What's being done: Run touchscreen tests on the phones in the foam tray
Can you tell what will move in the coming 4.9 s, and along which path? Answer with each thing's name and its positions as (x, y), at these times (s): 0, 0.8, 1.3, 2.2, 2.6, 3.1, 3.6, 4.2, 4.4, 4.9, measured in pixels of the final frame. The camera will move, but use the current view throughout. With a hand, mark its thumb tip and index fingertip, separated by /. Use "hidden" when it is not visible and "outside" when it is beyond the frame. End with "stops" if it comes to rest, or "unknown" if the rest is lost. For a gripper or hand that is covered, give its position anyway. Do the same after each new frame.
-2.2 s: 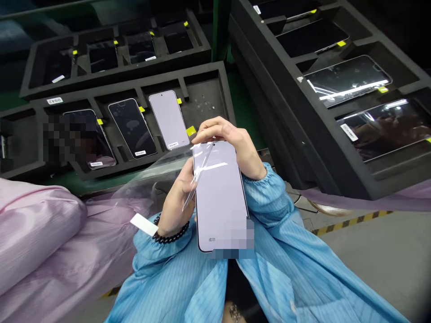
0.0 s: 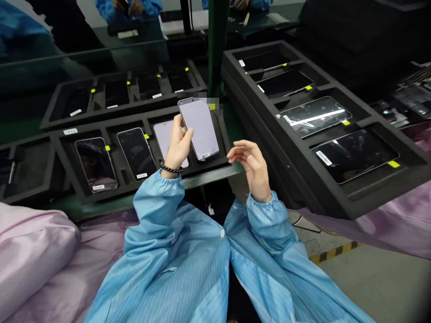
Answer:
smartphone with protective film and yellow tab: (199, 128) (208, 144) stops
left hand: (199, 126)/(191, 116) (173, 183)/(171, 171) (177, 183)/(175, 169) (174, 184)/(167, 168) (175, 184)/(167, 169) (176, 184)/(170, 168) (175, 184)/(172, 170) (175, 183)/(170, 168) (175, 184)/(170, 168) (175, 185)/(166, 169)
right hand: (246, 155)/(235, 146) (219, 164)/(212, 156) (214, 166)/(209, 160) (212, 166)/(210, 153) (213, 166)/(210, 151) (213, 166)/(209, 154) (213, 166)/(208, 156) (213, 166)/(208, 156) (213, 166)/(209, 155) (213, 167)/(210, 152)

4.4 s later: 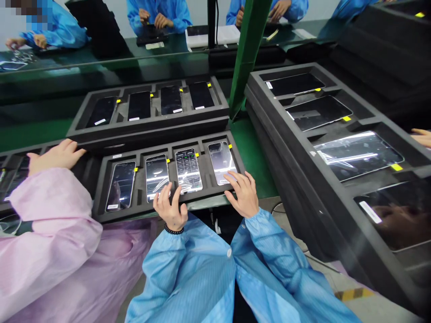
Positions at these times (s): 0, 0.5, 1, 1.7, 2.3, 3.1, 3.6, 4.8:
smartphone with protective film and yellow tab: (222, 162) (222, 162) (222, 162) (231, 174) (225, 139) stops
black foam tray of phones labeled 0942: (172, 174) (172, 174) (173, 175) (170, 178) (166, 147) stops
left hand: (184, 205)/(181, 186) (184, 206)/(177, 188) (117, 171)/(108, 163) (97, 178)/(83, 169) (123, 168)/(101, 157) (194, 166)/(194, 151) (195, 163)/(192, 147) (194, 159)/(195, 144)
right hand: (226, 189)/(222, 176) (226, 191)/(225, 174) (236, 162)/(235, 152) (247, 175)/(251, 158) (241, 147)/(243, 133) (243, 147)/(243, 134) (243, 147)/(242, 135) (235, 151)/(233, 137)

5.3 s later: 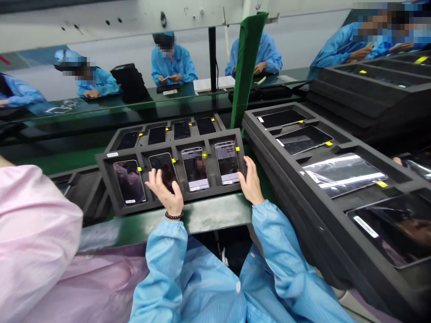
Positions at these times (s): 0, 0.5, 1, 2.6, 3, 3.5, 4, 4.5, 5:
black foam tray of phones labeled 0942: (178, 170) (181, 169) (180, 170) hidden (190, 173) stops
left hand: (173, 182)/(158, 170) (142, 177)/(113, 174) (174, 169)/(145, 160) unknown
right hand: (240, 172)/(244, 156) (239, 171)/(244, 155) (239, 171)/(244, 156) (202, 192)/(192, 182) (187, 198)/(181, 195) (186, 190)/(181, 178) (181, 172)/(176, 166) stops

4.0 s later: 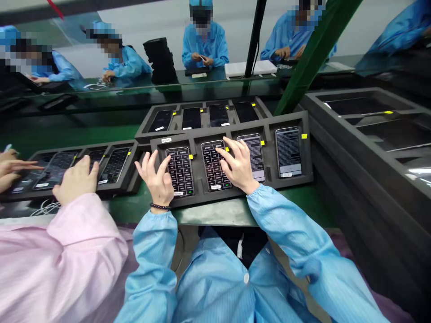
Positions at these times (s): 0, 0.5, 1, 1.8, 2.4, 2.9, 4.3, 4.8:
left hand: (166, 177)/(170, 158) (176, 173)/(176, 157) (166, 177)/(163, 159) (168, 176)/(166, 160) (173, 165)/(170, 151) (186, 164)/(185, 149) (176, 183)/(173, 165) (173, 191)/(170, 174)
right hand: (222, 159)/(216, 151) (218, 160)/(213, 150) (221, 161)/(216, 149) (216, 158)/(216, 143) (221, 159)/(221, 143) (222, 160)/(222, 145) (222, 173)/(217, 164) (224, 176)/(219, 167)

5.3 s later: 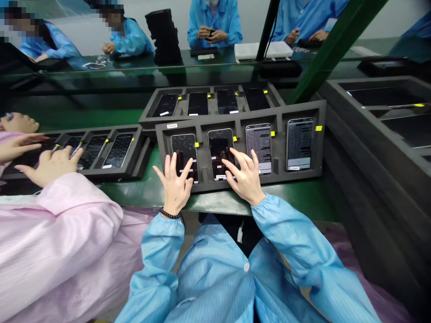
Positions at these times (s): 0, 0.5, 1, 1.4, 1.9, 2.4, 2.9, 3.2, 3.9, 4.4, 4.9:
left hand: (191, 177)/(191, 160) (178, 189)/(178, 171) (179, 189)/(180, 173) (181, 188)/(181, 171) (187, 189)/(187, 171) (174, 193)/(169, 174) (173, 192)/(167, 174) (173, 192)/(168, 174) (171, 193)/(166, 174) (169, 193)/(164, 174) (151, 139)/(172, 142)
right hand: (227, 170)/(222, 161) (231, 174)/(225, 166) (222, 176)/(217, 167) (237, 177)/(230, 169) (235, 177)/(230, 167) (236, 182)/(231, 181) (221, 183)/(216, 180) (222, 176)/(217, 170) (187, 193)/(182, 186) (189, 181)/(186, 175) (174, 147)/(172, 141)

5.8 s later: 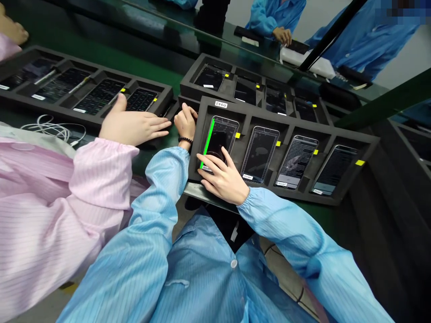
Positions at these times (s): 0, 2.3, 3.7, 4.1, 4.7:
right hand: (202, 180)/(198, 172) (228, 175)/(223, 170) (236, 142)/(234, 134) (239, 138)/(235, 132) (225, 135)/(223, 125)

